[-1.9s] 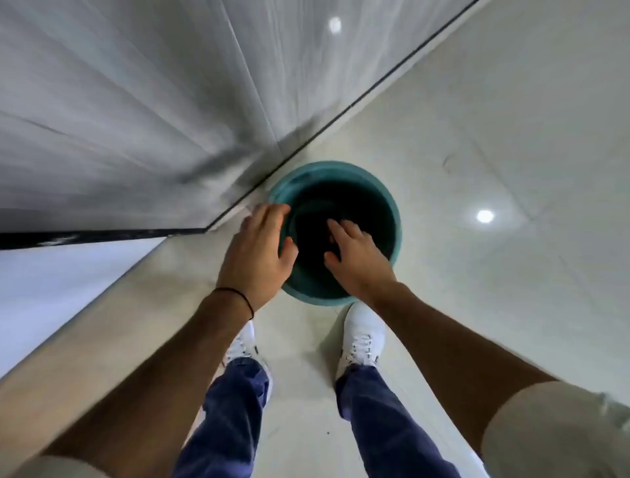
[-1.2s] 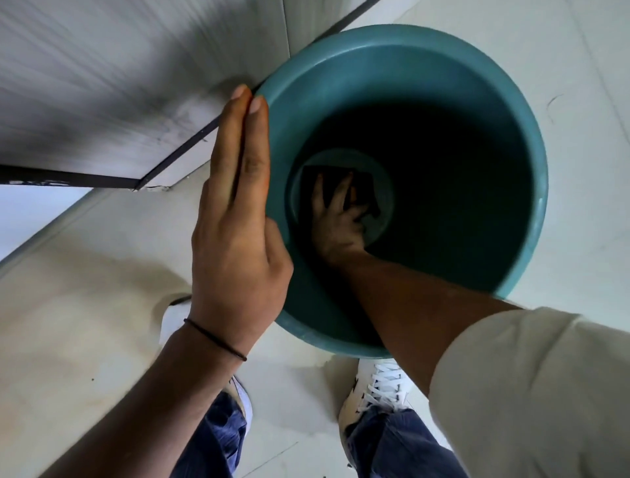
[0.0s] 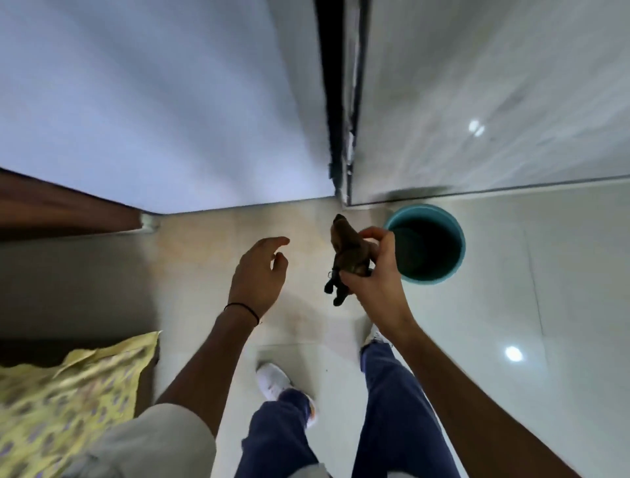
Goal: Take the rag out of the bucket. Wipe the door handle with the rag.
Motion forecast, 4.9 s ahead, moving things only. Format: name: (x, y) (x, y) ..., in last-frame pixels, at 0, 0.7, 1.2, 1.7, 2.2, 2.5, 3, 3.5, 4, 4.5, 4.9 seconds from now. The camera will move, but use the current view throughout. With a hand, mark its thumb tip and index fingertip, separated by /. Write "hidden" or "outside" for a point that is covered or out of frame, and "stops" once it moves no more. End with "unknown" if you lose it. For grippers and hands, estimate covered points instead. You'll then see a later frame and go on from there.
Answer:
dark brown rag: (348, 256) outside outside outside outside outside outside outside outside outside outside
left hand: (278, 254)/(289, 241) outside outside outside outside outside outside outside outside outside outside
right hand: (347, 278)/(359, 240) outside outside outside outside outside outside outside outside outside outside

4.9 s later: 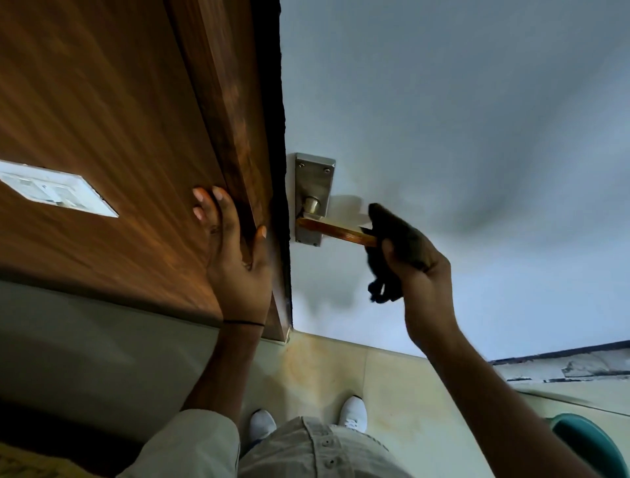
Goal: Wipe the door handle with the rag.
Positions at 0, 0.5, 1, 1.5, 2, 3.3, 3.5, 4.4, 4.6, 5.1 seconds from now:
dark brown rag: (394, 251) (351, 264) (335, 252) (318, 246) (392, 239) (326, 218) (298, 228) (390, 271) (392, 291) (315, 299)
left hand: (265, 227)/(218, 198) (265, 228)/(215, 197) (265, 228)/(217, 199) (265, 230)/(219, 198) (262, 224)/(217, 197) (259, 226)/(217, 195) (260, 227)/(216, 195) (262, 228)/(219, 197) (262, 229)/(216, 196) (280, 280)/(307, 277)
right hand: (388, 246)/(383, 215) (358, 262)/(349, 240) (330, 260)/(325, 233) (318, 256)/(309, 229) (394, 262)/(384, 202) (289, 235)/(282, 217) (310, 235)/(289, 219) (388, 265)/(374, 231) (402, 276)/(389, 264) (325, 296)/(318, 283)

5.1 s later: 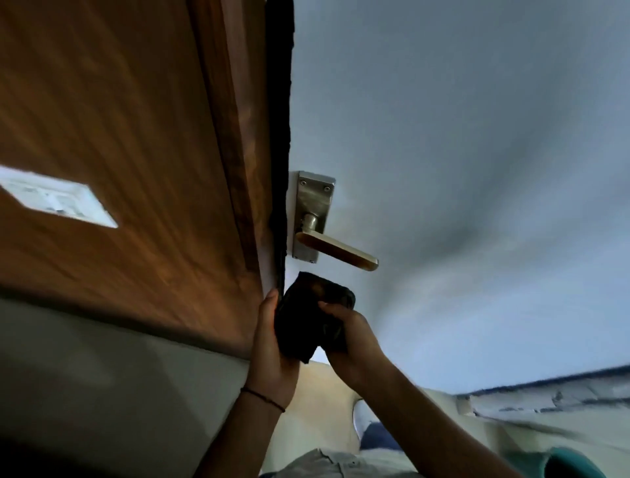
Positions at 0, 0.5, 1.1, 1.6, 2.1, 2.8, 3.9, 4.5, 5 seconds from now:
dark brown rag: (310, 315) (356, 308) (379, 279) (380, 273) (353, 267) (395, 276) (385, 274) (363, 258) (309, 265)
left hand: (276, 295)/(302, 293) (344, 303)/(340, 288) (374, 275)/(396, 271) (380, 273)/(397, 274) (351, 261)/(353, 269) (402, 281)/(382, 255) (375, 273)/(372, 252) (361, 251)/(360, 241) (297, 245)/(287, 243)
right hand: (320, 312)/(312, 299) (374, 295)/(366, 294) (379, 241)/(364, 249) (381, 244)/(379, 262) (379, 245)/(388, 264) (388, 244)/(414, 265) (436, 215)/(400, 216) (404, 230)/(375, 232) (383, 237)/(369, 245)

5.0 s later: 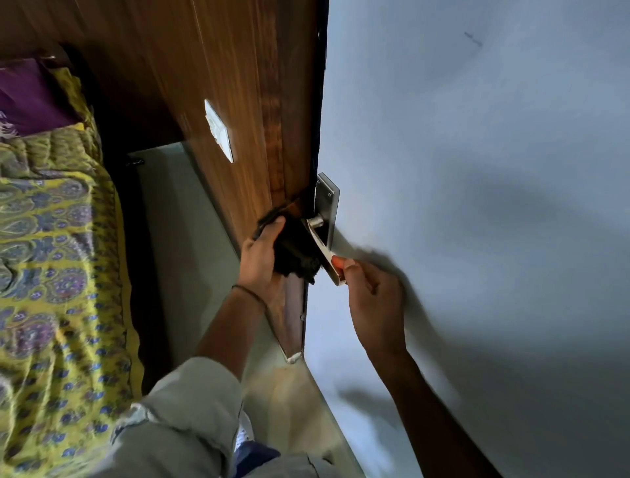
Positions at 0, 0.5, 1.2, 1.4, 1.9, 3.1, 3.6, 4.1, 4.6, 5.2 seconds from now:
dark brown rag: (289, 246) (263, 240) (279, 247) (290, 258) (282, 260) (323, 277) (306, 232) (299, 251) (323, 249) (314, 255)
left hand: (285, 221)/(289, 222) (254, 230)/(253, 222) (276, 251)/(264, 243) (302, 267)/(297, 249) (282, 262)/(279, 245) (321, 289)/(333, 288) (299, 221)/(303, 218) (296, 250)/(310, 236) (316, 244)/(332, 234) (317, 277)/(326, 246)
right hand: (351, 263)/(335, 260) (345, 261)/(334, 262) (348, 263)/(336, 259) (348, 264)/(336, 257) (347, 263)/(336, 259) (355, 260)/(332, 265) (366, 250)/(342, 246) (362, 251)/(340, 253) stops

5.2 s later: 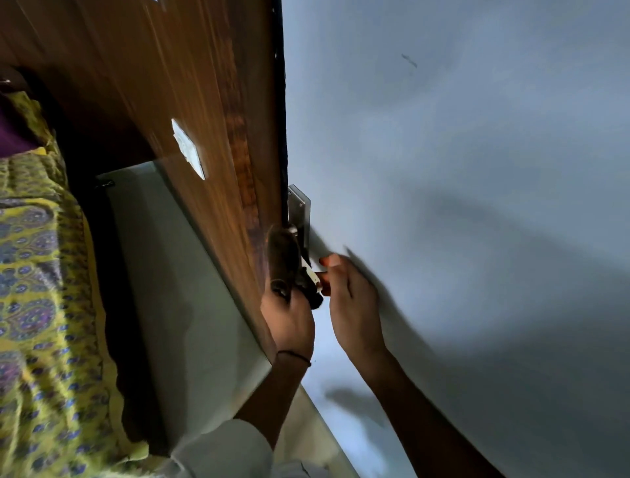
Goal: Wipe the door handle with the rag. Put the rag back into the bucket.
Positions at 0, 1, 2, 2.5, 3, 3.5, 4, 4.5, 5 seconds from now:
dark brown rag: (289, 266) (297, 293) (266, 242) (256, 244) (320, 295) (290, 393) outside outside outside
left hand: (295, 288)/(300, 257) (299, 285)/(312, 270) (261, 235)/(256, 219) (241, 236)/(240, 221) (309, 338)/(311, 274) (287, 382)/(300, 367) outside outside outside
right hand: (334, 259)/(316, 264) (363, 286)/(346, 277) (320, 268)/(310, 262) (324, 279)/(318, 237) (367, 261)/(343, 225) (357, 321)/(353, 285) outside outside outside

